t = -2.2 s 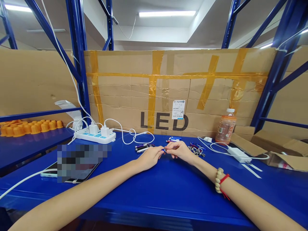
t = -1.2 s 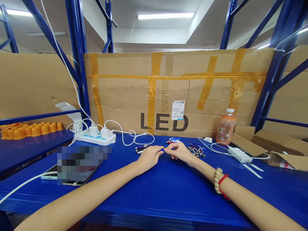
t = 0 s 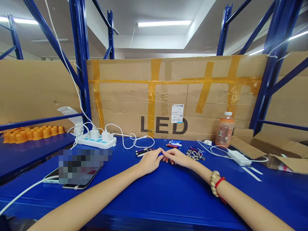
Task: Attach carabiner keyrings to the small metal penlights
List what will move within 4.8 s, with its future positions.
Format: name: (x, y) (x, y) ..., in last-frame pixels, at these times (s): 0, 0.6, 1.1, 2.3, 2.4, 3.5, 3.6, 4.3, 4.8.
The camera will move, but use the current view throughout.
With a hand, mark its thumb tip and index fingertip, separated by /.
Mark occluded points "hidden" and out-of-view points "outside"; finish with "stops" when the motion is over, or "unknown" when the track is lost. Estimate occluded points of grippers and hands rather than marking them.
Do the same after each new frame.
right hand: (163, 152)/(163, 161) (162, 152)/(163, 163) (163, 150)/(164, 163) (163, 150)/(165, 162) (163, 150)/(165, 161) (164, 151)/(167, 160) (163, 151)/(166, 160) (163, 152)/(162, 151) (166, 158)/(168, 159)

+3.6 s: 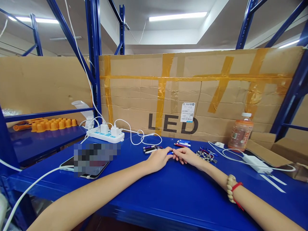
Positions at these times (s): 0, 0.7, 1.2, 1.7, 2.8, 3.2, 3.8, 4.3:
left hand: (173, 155)/(174, 153) (171, 151)/(172, 152) (173, 156)/(172, 157) (173, 155)/(172, 155) (172, 151)/(175, 150) (170, 149)/(172, 152) (172, 153)/(173, 155) (173, 156)/(173, 158)
right hand: (172, 149)/(174, 159) (172, 150)/(171, 150) (175, 156)/(177, 158) (172, 152)/(177, 156) (172, 149)/(174, 149) (173, 150)/(171, 148) (175, 154)/(174, 153) (176, 157)/(178, 157)

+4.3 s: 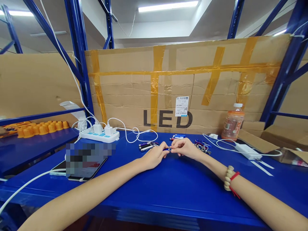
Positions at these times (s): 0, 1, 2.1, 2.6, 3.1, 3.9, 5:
left hand: (168, 151)/(168, 153) (168, 147)/(169, 148) (168, 149)/(168, 153) (167, 148)/(169, 152) (168, 148)/(170, 148) (167, 148)/(169, 145) (167, 150)/(167, 146)
right hand: (171, 152)/(173, 151) (170, 148)/(172, 148) (171, 150)/(174, 150) (169, 147)/(172, 149) (168, 143)/(174, 149) (167, 145)/(173, 151) (167, 143)/(171, 150)

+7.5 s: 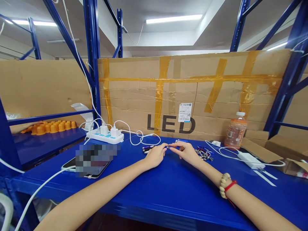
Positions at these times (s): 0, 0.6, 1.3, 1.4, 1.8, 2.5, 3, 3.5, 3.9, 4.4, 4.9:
left hand: (166, 148)/(169, 148) (168, 149)/(171, 150) (169, 152)/(171, 148) stops

